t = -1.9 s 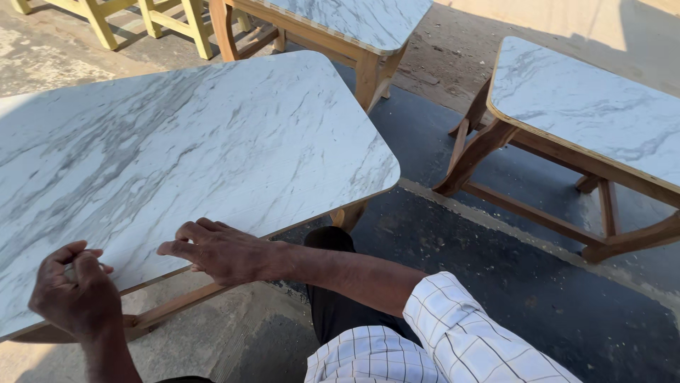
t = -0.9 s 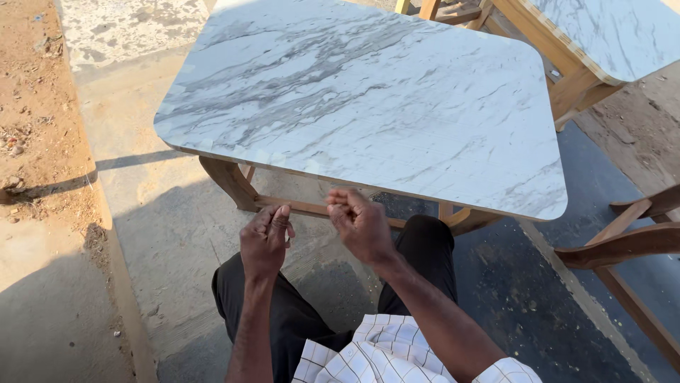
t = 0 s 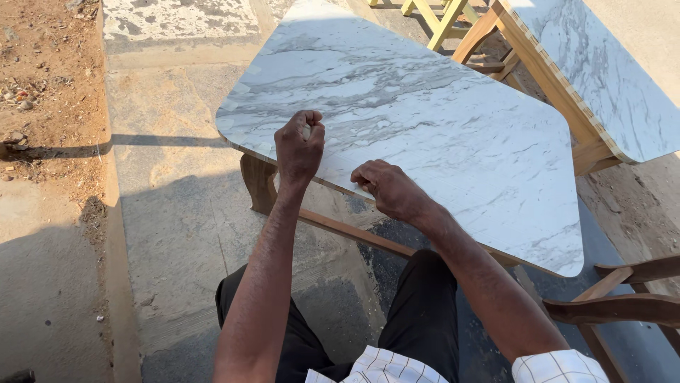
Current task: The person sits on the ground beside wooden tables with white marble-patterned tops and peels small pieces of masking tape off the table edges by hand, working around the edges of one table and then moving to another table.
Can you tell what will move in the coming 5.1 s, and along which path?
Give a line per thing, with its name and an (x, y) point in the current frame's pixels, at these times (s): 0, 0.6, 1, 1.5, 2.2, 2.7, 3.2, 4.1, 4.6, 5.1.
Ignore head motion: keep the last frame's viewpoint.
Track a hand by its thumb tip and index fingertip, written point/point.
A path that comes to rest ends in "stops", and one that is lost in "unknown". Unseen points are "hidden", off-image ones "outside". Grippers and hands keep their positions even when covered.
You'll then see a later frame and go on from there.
crumpled wad of masking tape: (306, 131) (302, 139) (301, 142) (308, 155) hidden hidden hidden hidden hidden hidden
small piece of masking tape: (363, 191) (361, 188) (363, 200) (273, 250) hidden hidden hidden hidden hidden hidden
left hand: (317, 123)/(319, 117) (314, 129)/(315, 125) (315, 130)/(314, 127) (306, 173)/(319, 136) (295, 107)/(287, 139) (285, 118)/(280, 148) (287, 120)/(283, 148) (294, 119)/(286, 148) stops
right hand: (362, 187)/(354, 178) (363, 187)/(355, 168) (368, 213)/(361, 199) (307, 259)/(300, 238) (337, 186)/(329, 180) (327, 190)/(314, 180) (331, 191)/(322, 173) (342, 188)/(338, 177) (343, 186)/(344, 171) (340, 184)/(342, 164)

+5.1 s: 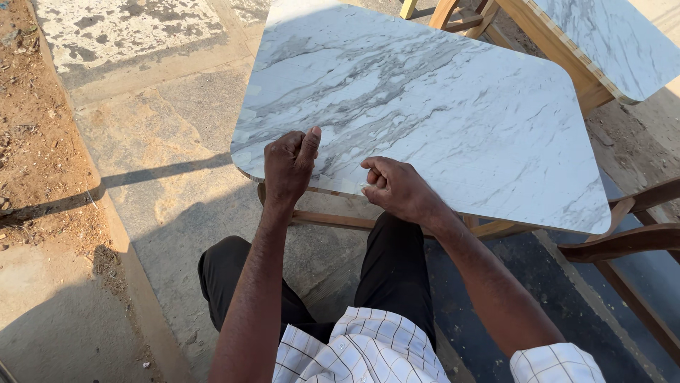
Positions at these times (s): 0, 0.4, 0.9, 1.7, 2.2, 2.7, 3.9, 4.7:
crumpled wad of masking tape: hidden hidden (262, 154) (305, 255) (318, 256) (300, 249) hidden (232, 170)
left hand: (316, 129)/(310, 159) (310, 132)/(308, 158) (265, 146)/(270, 140) (306, 254)/(310, 231) (269, 227)/(292, 217) (291, 220)/(294, 206) (247, 125)/(283, 146) (251, 169)/(250, 144)
right hand: (370, 184)/(366, 163) (361, 193)/(359, 175) (328, 245)/(323, 235) (326, 253)/(322, 243) (315, 275)/(324, 248) (332, 243)/(336, 245) (350, 194)/(336, 183) (325, 219)/(325, 192)

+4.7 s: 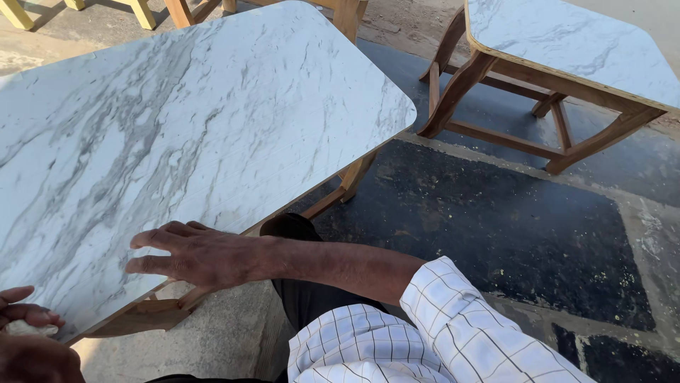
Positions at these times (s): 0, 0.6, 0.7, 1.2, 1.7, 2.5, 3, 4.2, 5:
crumpled wad of masking tape: (30, 330) (29, 334) (15, 324) (157, 354) hidden hidden outside hidden hidden
small piece of masking tape: (134, 286) (134, 286) (134, 286) (134, 286) (123, 273) (126, 268) (148, 278) hidden hidden
left hand: (52, 310)/(29, 284) (41, 302)/(10, 283) (10, 325)/outside (163, 319)/(153, 298) (8, 256)/(11, 231) outside outside (44, 238)/(46, 233) (46, 249)/(49, 242)
right hand: (171, 296)/(144, 275) (179, 321)/(179, 311) (195, 320)/(189, 308) (194, 331)/(177, 314) (139, 257)/(121, 258) (149, 249)/(129, 253) (194, 265)/(170, 273) (171, 260)/(159, 254) (161, 272)/(153, 266)

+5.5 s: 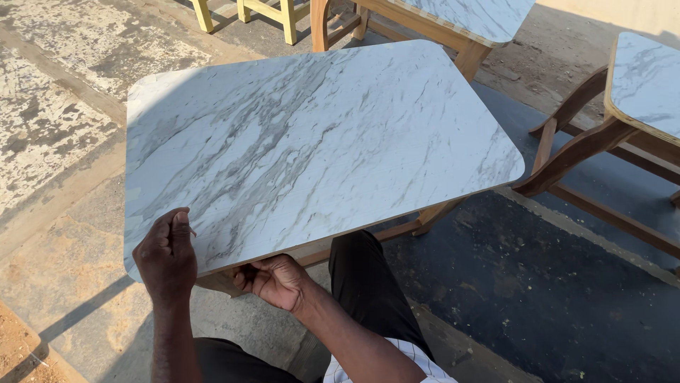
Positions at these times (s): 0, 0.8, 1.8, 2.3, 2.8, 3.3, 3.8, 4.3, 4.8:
crumpled wad of masking tape: hidden hidden hidden (134, 215) (141, 216) (141, 218) (145, 223) (133, 213) (121, 261)
small piece of masking tape: hidden hidden (200, 254) (200, 255) (191, 252) (203, 251) (202, 247) (201, 258) (203, 309)
left hand: (183, 213)/(184, 210) (181, 199)/(174, 208) (72, 312)/(159, 296) (137, 193)/(141, 192) (146, 193)/(148, 194) (143, 195)/(148, 197) (99, 215)/(110, 182) (138, 203)/(126, 187) (88, 288)/(123, 237)
right hand: (251, 257)/(241, 250) (234, 261)/(233, 242) (241, 248)/(231, 240) (211, 238)/(196, 243) (208, 242)/(186, 250) (216, 231)/(201, 241) (216, 235)/(190, 232) (220, 257)/(202, 248) (228, 319)/(208, 303)

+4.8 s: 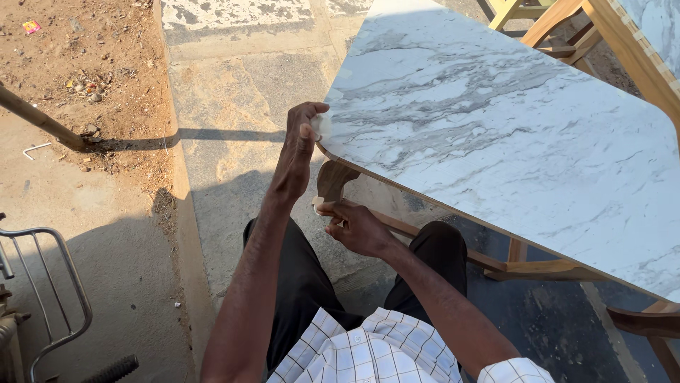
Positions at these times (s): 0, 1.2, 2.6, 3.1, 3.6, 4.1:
crumpled wad of masking tape: (320, 127) (326, 105) (258, 192) (284, 235) hidden hidden
small piece of masking tape: hidden (339, 141) (312, 191) hidden hidden hidden
left hand: (301, 128)/(324, 111) (300, 59)/(328, 98) (231, 185)/(251, 170) (304, 220)/(302, 204) (431, 71)/(416, 83) (434, 104)/(417, 106)
right hand: (327, 226)/(320, 204) (348, 141)/(343, 133) (316, 194)/(314, 182) (369, 208)/(368, 202) (479, 183)/(501, 162) (484, 183)/(499, 166)

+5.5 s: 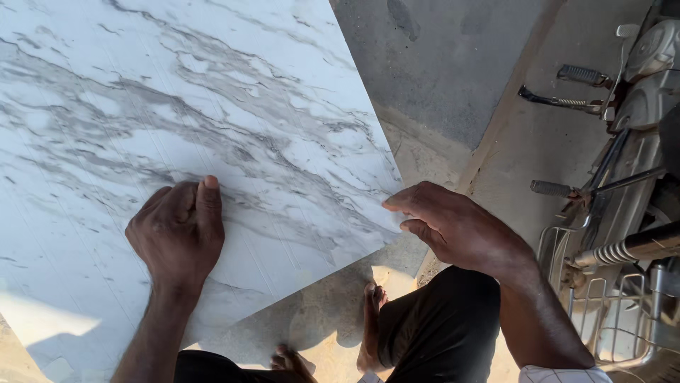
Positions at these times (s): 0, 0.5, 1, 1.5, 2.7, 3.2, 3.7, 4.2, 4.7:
crumpled wad of masking tape: hidden (250, 226) (248, 216) (238, 225) (231, 239) (235, 243) (238, 248) (241, 253) (241, 245)
small piece of masking tape: (391, 212) (396, 191) (390, 186) (410, 192) (370, 202) (385, 157) (392, 167) (400, 180) (395, 194)
left hand: (209, 175)/(195, 222) (271, 214)/(259, 218) (269, 203)/(259, 208) (264, 207)/(255, 209) (260, 224)/(266, 202) (225, 209)/(263, 191) unknown
right hand: (405, 230)/(388, 207) (408, 199)/(386, 181) (414, 192)/(392, 185) (417, 196)/(416, 196) (393, 206)/(363, 204) (387, 159)/(377, 154) (251, 149)/(227, 148) (412, 179)/(393, 187) (405, 200)/(382, 195)

